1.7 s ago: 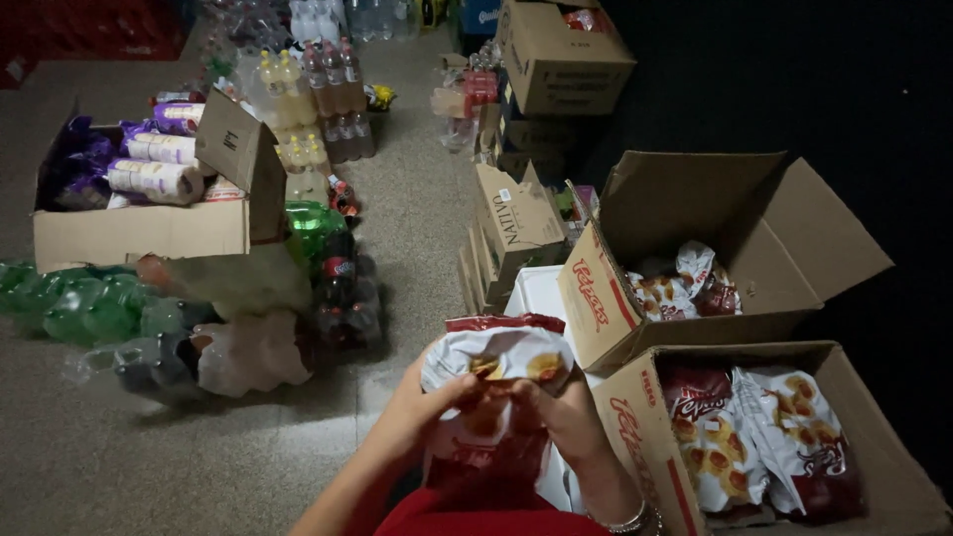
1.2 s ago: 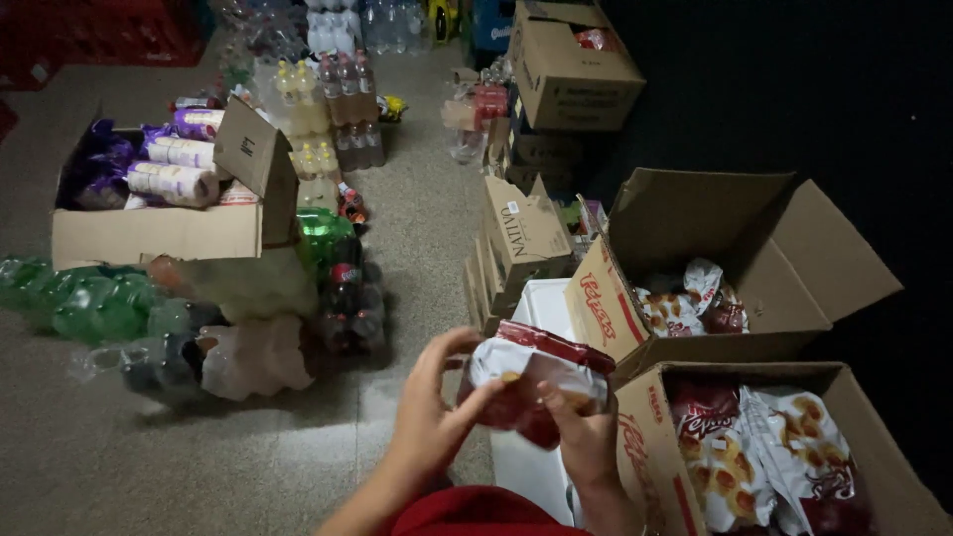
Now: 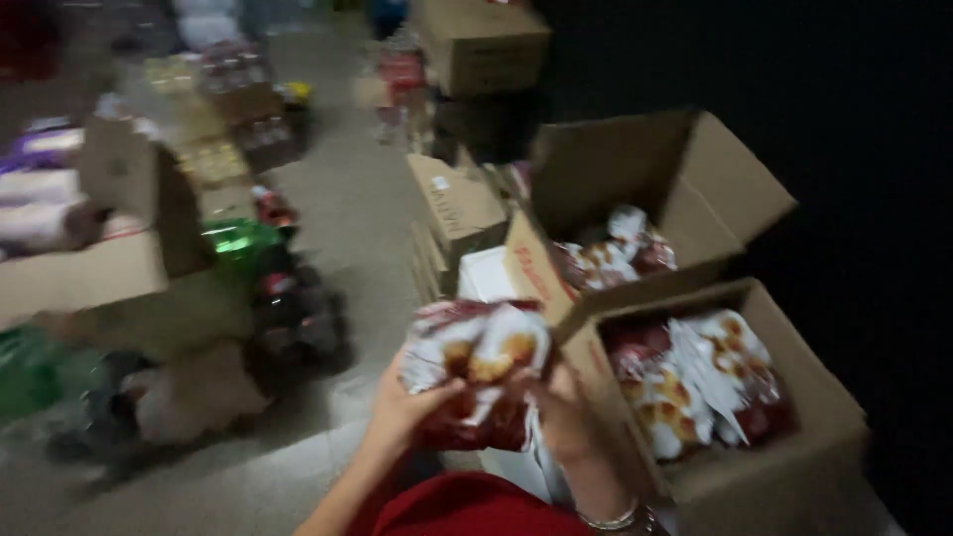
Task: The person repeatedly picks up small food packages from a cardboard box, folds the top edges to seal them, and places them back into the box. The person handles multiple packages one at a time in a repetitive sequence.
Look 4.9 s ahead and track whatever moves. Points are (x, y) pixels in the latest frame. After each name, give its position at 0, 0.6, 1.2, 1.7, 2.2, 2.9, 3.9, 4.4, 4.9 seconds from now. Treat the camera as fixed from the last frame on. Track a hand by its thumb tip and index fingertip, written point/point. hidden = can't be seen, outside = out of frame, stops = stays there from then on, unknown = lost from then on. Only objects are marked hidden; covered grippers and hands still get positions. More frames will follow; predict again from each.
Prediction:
white and maroon cookie bag: (474, 372) (673, 359) (662, 384) (676, 386) stops
white and maroon cookie bag: (637, 241) (637, 241) (637, 241) (639, 257) (705, 153) (426, 367) (414, 485) (438, 450) (440, 433)
left hand: (461, 387)/(441, 342) (531, 308)/(541, 297) (589, 198)/(599, 202) (650, 281)/(663, 270) (685, 95)/(684, 124) (353, 378)/(362, 365) (329, 451)/(320, 440) (441, 490)/(428, 379) (438, 462)/(419, 378)
right hand: (513, 369)/(523, 340) (718, 345)/(715, 323) (652, 390)/(674, 395) unknown

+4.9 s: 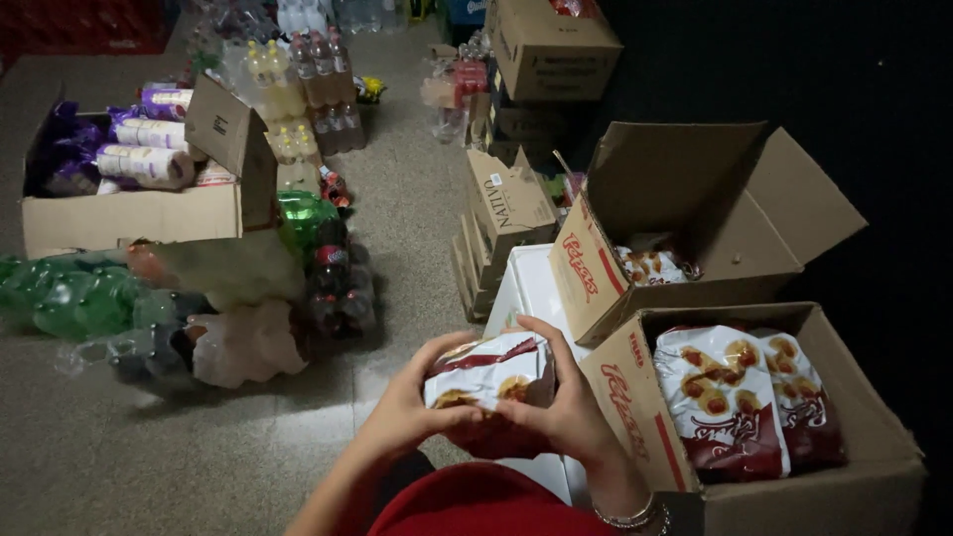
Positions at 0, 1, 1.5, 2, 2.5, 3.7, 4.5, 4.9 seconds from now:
white and maroon cookie bag: (488, 390) (495, 406) (470, 404) (513, 427) (535, 439) (531, 433) (554, 437) (559, 429)
left hand: (482, 418)/(473, 342) (452, 436)/(438, 351) (441, 447)/(433, 348) (470, 465)/(430, 388) (477, 457)/(474, 439) (470, 430)/(475, 417) (513, 466)/(507, 432) (488, 420)/(480, 418)
right hand: (498, 406)/(517, 321) (578, 371)/(571, 393) (546, 438)/(533, 428) (581, 419)/(585, 432) (577, 419)/(587, 443) (557, 423)/(571, 434) (568, 412)/(577, 428) (604, 398)/(601, 397)

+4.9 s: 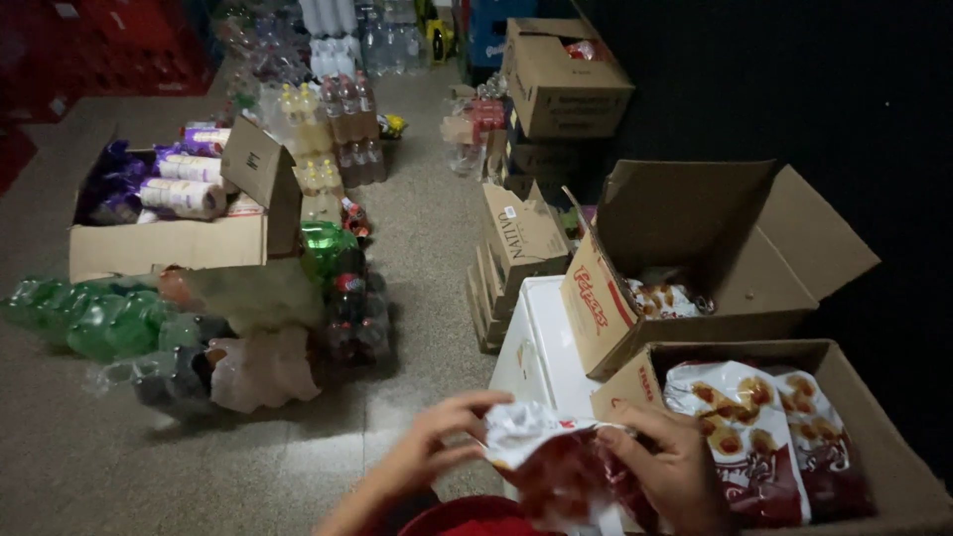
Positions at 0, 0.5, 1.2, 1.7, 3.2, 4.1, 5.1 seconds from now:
white and maroon cookie bag: (557, 462) (506, 447) (509, 395) (500, 379) (500, 415) (488, 420) (489, 409)
left hand: (487, 450)/(481, 448) (446, 390)/(477, 357) (500, 406)/(465, 310) (502, 412)/(476, 329) (495, 424)/(478, 353) (470, 417)/(453, 345) (467, 433)/(456, 378)
right hand: (604, 431)/(601, 430) (569, 450)/(579, 421) (543, 382)/(550, 321) (511, 417)/(550, 320) (541, 384)/(519, 381) (535, 393)/(517, 379) (495, 451)/(550, 344)

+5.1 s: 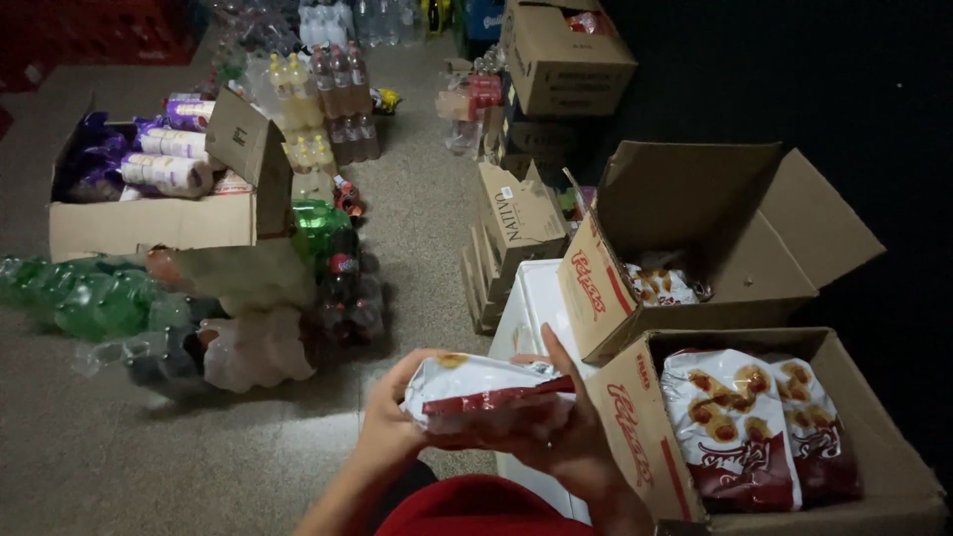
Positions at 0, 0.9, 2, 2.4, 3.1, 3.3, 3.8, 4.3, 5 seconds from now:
white and maroon cookie bag: (488, 399) (492, 399) (491, 425) (487, 412) (497, 399) (483, 402) (505, 408) (476, 403) (474, 403)
left hand: (466, 423)/(455, 367) (478, 423)/(470, 368) (469, 452)/(494, 380) (505, 419)/(496, 385) (479, 411)/(486, 374) (463, 387)/(461, 363) (476, 405)/(482, 393) (438, 357)/(444, 374) (443, 344)/(446, 358)
right hand: (494, 441)/(551, 332) (547, 396)/(533, 364) (511, 390)/(515, 395) (494, 383)/(504, 385) (521, 411)/(520, 340) (522, 369)/(515, 360) (523, 381)/(512, 386) (485, 417)/(484, 374) (504, 436)/(493, 373)

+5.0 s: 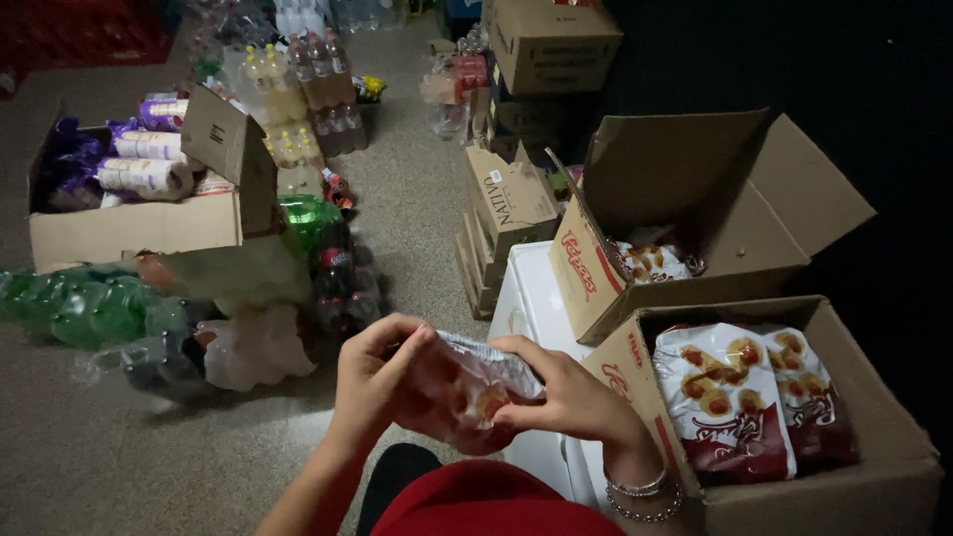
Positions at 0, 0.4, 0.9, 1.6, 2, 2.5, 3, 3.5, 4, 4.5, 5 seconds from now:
white and maroon cookie bag: (465, 387) (455, 359) (441, 353) (476, 341) (534, 357) (531, 376) (522, 374) (525, 348) (534, 373) (788, 354) (722, 378)
left hand: (429, 331)/(433, 344) (374, 304)/(387, 317) (396, 388)/(404, 362) (401, 403)/(401, 390) (415, 398)/(422, 391) (426, 408)/(423, 400) (437, 398)/(437, 377) (419, 398)/(419, 395) (446, 348)/(465, 365) (539, 312)/(561, 312) (654, 161)/(662, 179)
right hand: (496, 419)/(483, 356) (543, 344)/(479, 318) (523, 321)/(498, 320) (578, 333)/(564, 353) (655, 356)/(622, 370) (630, 372)/(650, 391) (630, 380)/(642, 392) (658, 343)/(630, 385) (619, 355)/(611, 395) (936, 412)/(889, 398) (813, 423)/(840, 408)

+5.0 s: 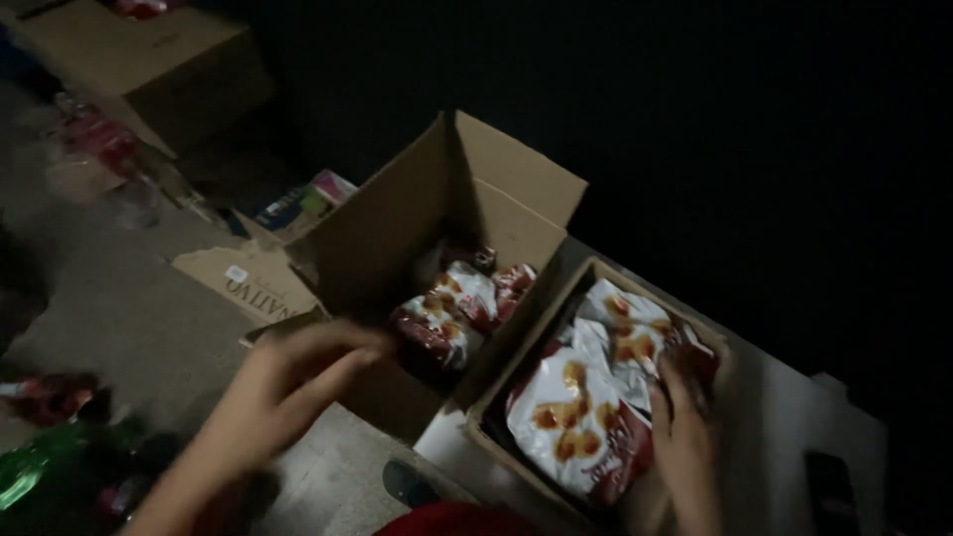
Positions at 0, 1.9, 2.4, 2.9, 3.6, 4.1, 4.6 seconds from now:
white and maroon cookie bag: (578, 417) hidden hidden hidden (570, 509) stops
white and maroon cookie bag: (447, 310) outside outside outside outside outside outside
left hand: (369, 356)/(395, 350) outside outside outside outside outside outside
right hand: (655, 392)/(661, 359) outside unknown

